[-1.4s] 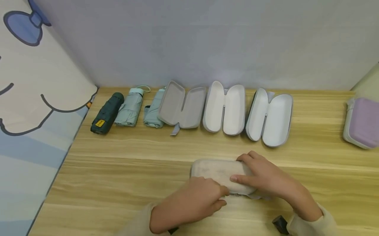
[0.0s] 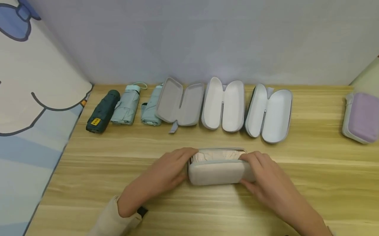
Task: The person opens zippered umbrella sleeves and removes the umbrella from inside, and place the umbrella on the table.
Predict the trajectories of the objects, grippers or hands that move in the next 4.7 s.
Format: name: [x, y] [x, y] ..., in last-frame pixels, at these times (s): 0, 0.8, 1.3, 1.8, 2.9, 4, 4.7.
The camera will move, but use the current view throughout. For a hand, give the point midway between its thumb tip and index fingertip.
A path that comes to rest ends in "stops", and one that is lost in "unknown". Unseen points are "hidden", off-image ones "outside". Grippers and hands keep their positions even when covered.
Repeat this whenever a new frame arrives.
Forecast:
beige-gray zippered umbrella case: [220, 167] [219, 179] stops
cream folded umbrella: [218, 156] [220, 164] [221, 164] [220, 165] [209, 155] [134, 140] [107, 150]
left hand: [191, 161] [206, 159] [220, 163] [216, 163] [204, 153] [135, 136] [112, 144]
right hand: [235, 167] [228, 199] [228, 191] [229, 188] [226, 184] stops

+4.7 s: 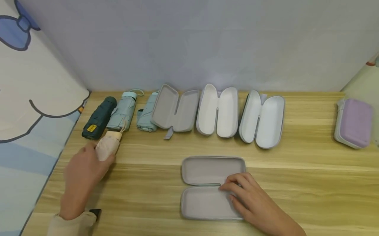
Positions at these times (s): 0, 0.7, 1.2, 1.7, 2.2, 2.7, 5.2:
beige-gray zippered umbrella case: [214, 187] [214, 187] [214, 187] [213, 186] [215, 188] [220, 179] [308, 116]
left hand: [108, 150] [107, 152] [108, 151] [157, 147] [199, 162] [199, 162] [267, 149]
right hand: [221, 189] [220, 189] [220, 190] [218, 209] [226, 206] [242, 178] [320, 119]

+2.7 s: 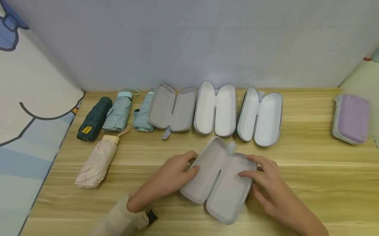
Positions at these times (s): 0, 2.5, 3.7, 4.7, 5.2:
beige-gray zippered umbrella case: [219, 179] [306, 113] stops
left hand: [198, 162] [266, 147] [261, 151] [253, 159] [245, 159]
right hand: [241, 177] [318, 115] [341, 120] [352, 122] unknown

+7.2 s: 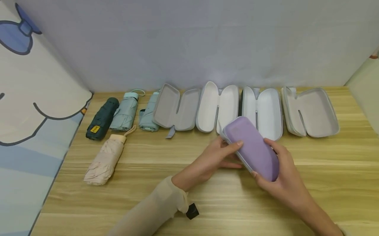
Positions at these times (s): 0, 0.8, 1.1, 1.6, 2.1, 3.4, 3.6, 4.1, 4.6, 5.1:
purple zippered umbrella case: [251, 149] [213, 162] [213, 174] [215, 185] [214, 189] [212, 193] [212, 194] [209, 189] [207, 181] [209, 173]
left hand: [235, 137] [210, 140] [217, 150] [225, 169] [226, 172] [226, 195] [223, 198] [221, 190] [218, 181] [219, 172]
right hand: [253, 154] [234, 160] [240, 155] [234, 162] [235, 170] [234, 178] [234, 179] [237, 178] stops

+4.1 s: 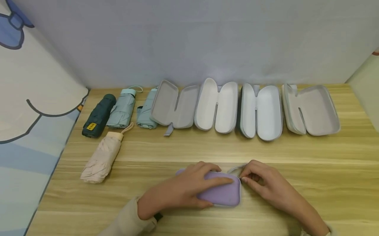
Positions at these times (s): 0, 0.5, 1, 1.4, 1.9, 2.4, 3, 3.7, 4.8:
purple zippered umbrella case: [208, 187] [206, 179] [207, 171] [209, 169] [211, 165] [213, 164] [215, 163] [220, 163] [229, 161]
left hand: [219, 189] [217, 179] [218, 171] [219, 167] [221, 164] [223, 162] [214, 162] [209, 161] [215, 157]
right hand: [236, 177] [236, 176] [237, 177] [238, 179] [237, 179] [236, 180] [233, 181] [229, 181] [219, 181]

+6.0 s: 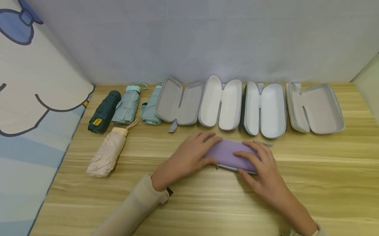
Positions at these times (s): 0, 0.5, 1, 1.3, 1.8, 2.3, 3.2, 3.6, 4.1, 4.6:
left hand: [215, 149] [207, 167] [213, 172] [212, 168] [208, 161] [210, 155] [207, 153] [203, 153] [200, 153] [196, 153]

